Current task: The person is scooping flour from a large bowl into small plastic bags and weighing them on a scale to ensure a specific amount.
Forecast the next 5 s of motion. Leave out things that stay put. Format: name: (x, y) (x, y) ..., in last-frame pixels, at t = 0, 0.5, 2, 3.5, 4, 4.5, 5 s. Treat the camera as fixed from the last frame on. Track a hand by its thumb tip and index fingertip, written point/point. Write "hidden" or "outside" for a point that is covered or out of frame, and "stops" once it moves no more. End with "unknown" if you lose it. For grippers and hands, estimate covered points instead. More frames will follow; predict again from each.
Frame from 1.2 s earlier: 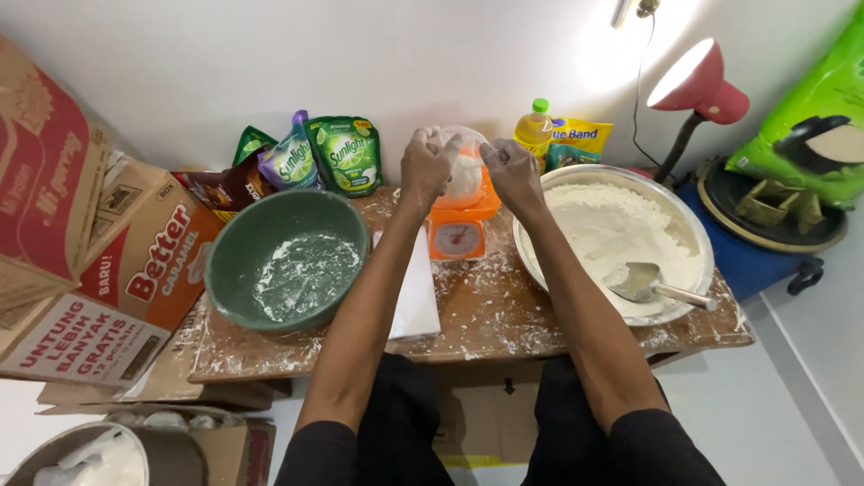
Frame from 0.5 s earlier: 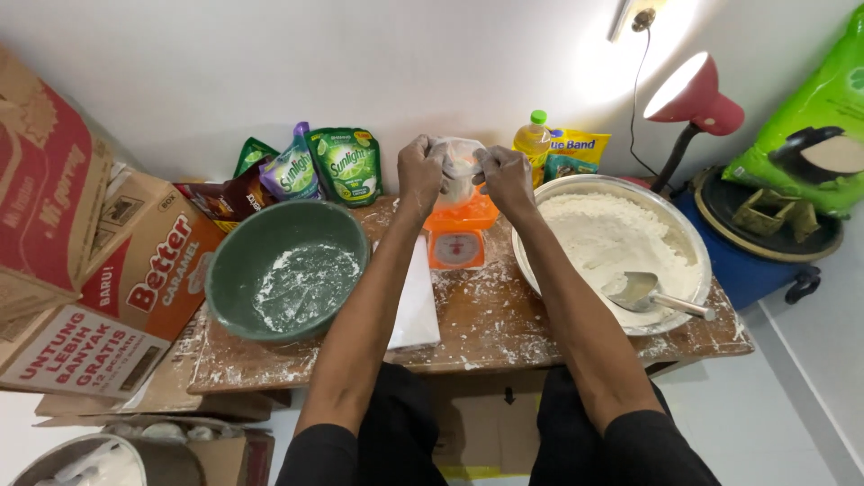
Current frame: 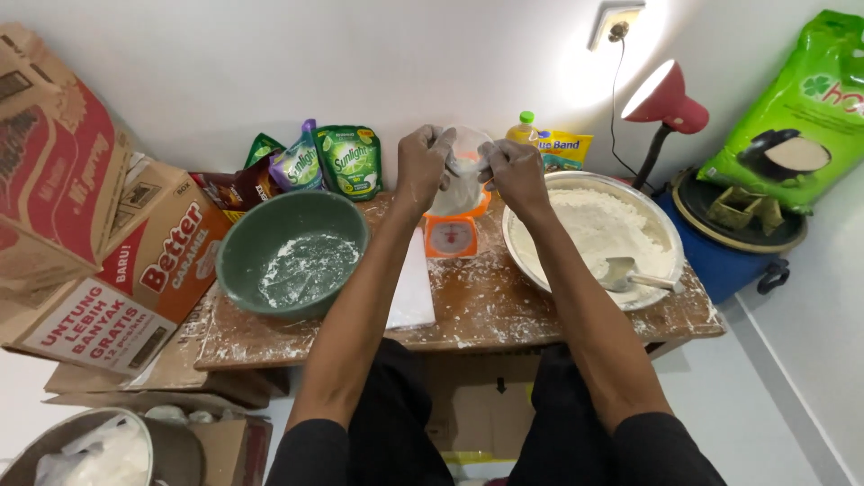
small clear plastic bag of flour: (462, 182) (469, 257) (458, 284) stops
left hand: (447, 132)/(451, 143) (460, 206)/(458, 221) (445, 261)/(448, 254) (454, 261)/(451, 264) (453, 272)/(455, 266) (450, 263)/(443, 254) (435, 262)/(440, 258)
right hand: (488, 145)/(481, 162) (497, 225)/(491, 242) (473, 267)/(479, 265) (475, 260)/(475, 254) stops

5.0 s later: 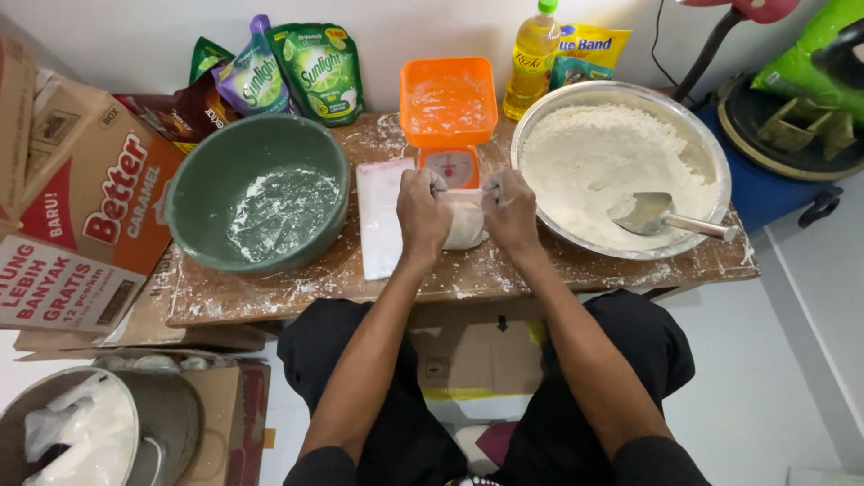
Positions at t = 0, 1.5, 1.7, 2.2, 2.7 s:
left hand: (436, 197)/(442, 193) (465, 198)/(457, 201) (452, 197)/(445, 194) (465, 202)/(458, 179) (455, 205)/(467, 202)

